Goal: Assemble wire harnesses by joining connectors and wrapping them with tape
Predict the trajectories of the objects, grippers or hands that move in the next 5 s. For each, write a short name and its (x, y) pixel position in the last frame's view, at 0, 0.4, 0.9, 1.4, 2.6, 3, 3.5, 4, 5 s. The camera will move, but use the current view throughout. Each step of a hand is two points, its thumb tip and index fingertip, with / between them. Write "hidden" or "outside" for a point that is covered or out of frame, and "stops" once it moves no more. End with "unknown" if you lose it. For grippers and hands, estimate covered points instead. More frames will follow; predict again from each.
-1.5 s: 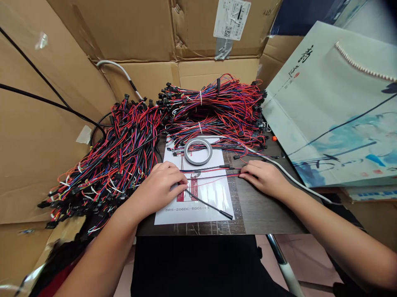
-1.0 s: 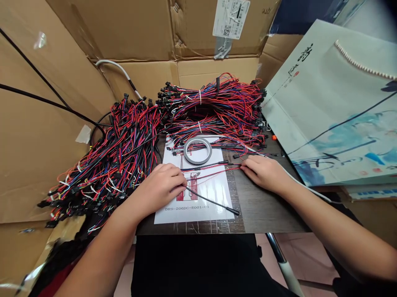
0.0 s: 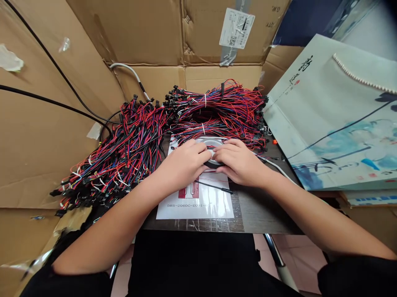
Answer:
roll of black tape: (212, 154) (228, 162) (228, 164) (227, 164) (225, 167) (228, 169) (229, 168) (226, 166) (225, 160)
left hand: (208, 166)/(207, 162) (227, 172)/(227, 159) (226, 177)/(219, 167) (217, 172)/(219, 169) (220, 176)/(224, 163) (220, 175)/(227, 164) (219, 174)/(224, 165) (219, 173)/(217, 171) (214, 166)/(211, 170)
right hand: (218, 169)/(217, 163) (230, 167)/(232, 162) (236, 164)/(235, 159) (235, 164)/(234, 159) (227, 174)/(230, 165) (226, 176)/(231, 167) (225, 174)/(230, 166) (224, 173)/(225, 167) (226, 165)/(223, 163)

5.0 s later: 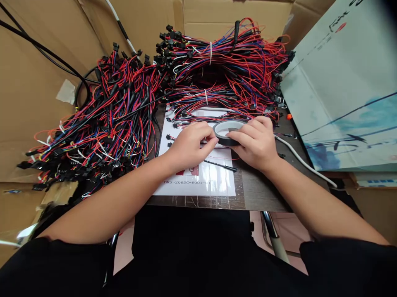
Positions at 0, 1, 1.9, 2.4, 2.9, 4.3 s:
roll of black tape: (230, 133) (235, 136) (209, 137) (206, 132) (205, 130) (203, 128)
left hand: (217, 139)/(213, 144) (222, 150)/(226, 139) (218, 153)/(205, 149) (215, 143)/(218, 140) (217, 139)/(218, 139) (215, 139)/(216, 140)
right hand: (231, 140)/(227, 137) (245, 136)/(244, 134) (229, 147)/(219, 131) (225, 147)/(218, 132) (226, 140)/(225, 137) (227, 138)/(231, 145)

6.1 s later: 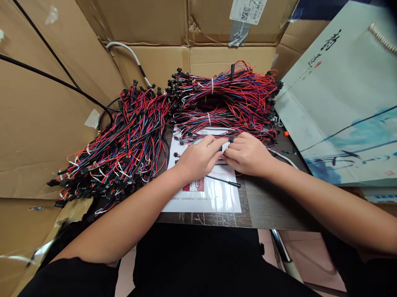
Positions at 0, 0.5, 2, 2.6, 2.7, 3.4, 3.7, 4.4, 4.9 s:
roll of black tape: (209, 146) (209, 149) (207, 135) stops
red and black wire harness: (222, 167) (222, 167) (222, 167) (222, 167) (222, 167) (222, 167) (230, 163) stops
small piece of black tape: hidden hidden (231, 155) (228, 155) (227, 155) (228, 160) (234, 159) (264, 175) (259, 177)
left hand: (220, 154)/(227, 139) (221, 154)/(222, 151) (222, 155)/(226, 150) (227, 154)/(222, 162) (226, 154)/(221, 162) (220, 158)/(225, 163) (221, 158)/(230, 158) (266, 180)/(263, 170) (259, 177)/(254, 180)
right hand: (224, 154)/(232, 157) (225, 166)/(231, 168) (229, 182)/(223, 145) (238, 162)/(223, 144) (239, 160)/(223, 143) (236, 164)/(230, 155) (238, 162)/(240, 165) (269, 180)/(267, 188) (263, 181)/(257, 178)

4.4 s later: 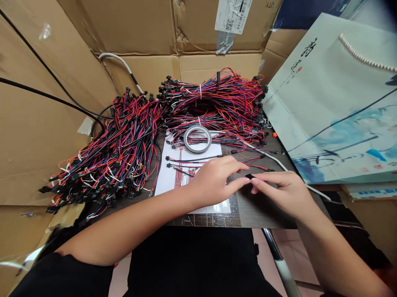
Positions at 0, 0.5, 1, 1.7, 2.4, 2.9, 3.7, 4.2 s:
red and black wire harness: (208, 168) (210, 167) (210, 166) (214, 168) (214, 173) (213, 173) (217, 164) (218, 163)
small piece of black tape: (249, 177) (244, 178) (241, 176) (274, 155) (276, 154) (287, 149) (283, 140) (287, 141)
left hand: (248, 181)/(247, 172) (243, 179)/(239, 181) (240, 177)/(236, 180) (248, 175)/(244, 169) (271, 172)/(261, 175) (267, 172)/(258, 175) (262, 156)/(259, 156) (267, 157)/(263, 157)
right hand: (253, 180)/(252, 189) (248, 182)/(243, 179) (246, 182)/(238, 176) (271, 173)/(274, 153) (273, 175)/(279, 156) (276, 169)/(286, 146) (276, 158)/(284, 138) (277, 158)/(289, 139)

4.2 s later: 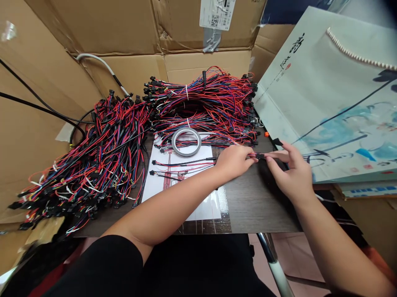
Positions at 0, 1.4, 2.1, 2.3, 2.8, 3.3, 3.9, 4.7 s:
red and black wire harness: (207, 167) (206, 170) (203, 175) (203, 176) (202, 176) (205, 176) (212, 175) (205, 173)
small piece of black tape: (277, 142) (272, 145) (257, 154) (258, 154) (255, 154) (251, 154) (256, 150) (256, 149)
left hand: (258, 159)/(254, 158) (261, 169)/(258, 156) (253, 174)/(247, 175) (253, 173)/(244, 175) (250, 175)/(244, 176) (234, 176)/(226, 178) (203, 180)/(196, 184) (184, 177)/(179, 184)
right hand: (267, 160)/(278, 140) (264, 168)/(275, 142) (257, 175)/(260, 151) (258, 174)/(261, 150) (257, 173)/(257, 155) (256, 173)/(256, 154) (259, 169)/(259, 148) (259, 169)/(259, 147)

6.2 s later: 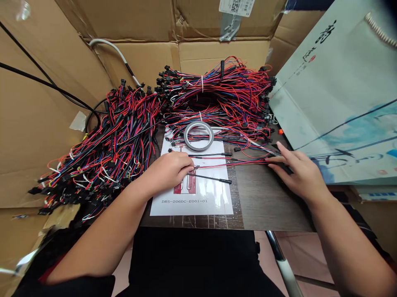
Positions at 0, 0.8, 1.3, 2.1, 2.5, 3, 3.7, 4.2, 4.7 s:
red and black wire harness: (217, 165) (207, 167) (201, 166) (201, 168) stops
small piece of black tape: (275, 146) (190, 146) (199, 159) (197, 162) stops
right hand: (273, 165)/(279, 142) (204, 167)/(191, 145) (204, 162)/(201, 162) (201, 164)/(200, 166) (203, 163)/(202, 164) (203, 164)/(201, 164) (202, 164)/(201, 164) (200, 162)/(199, 164) (203, 165)/(198, 165)

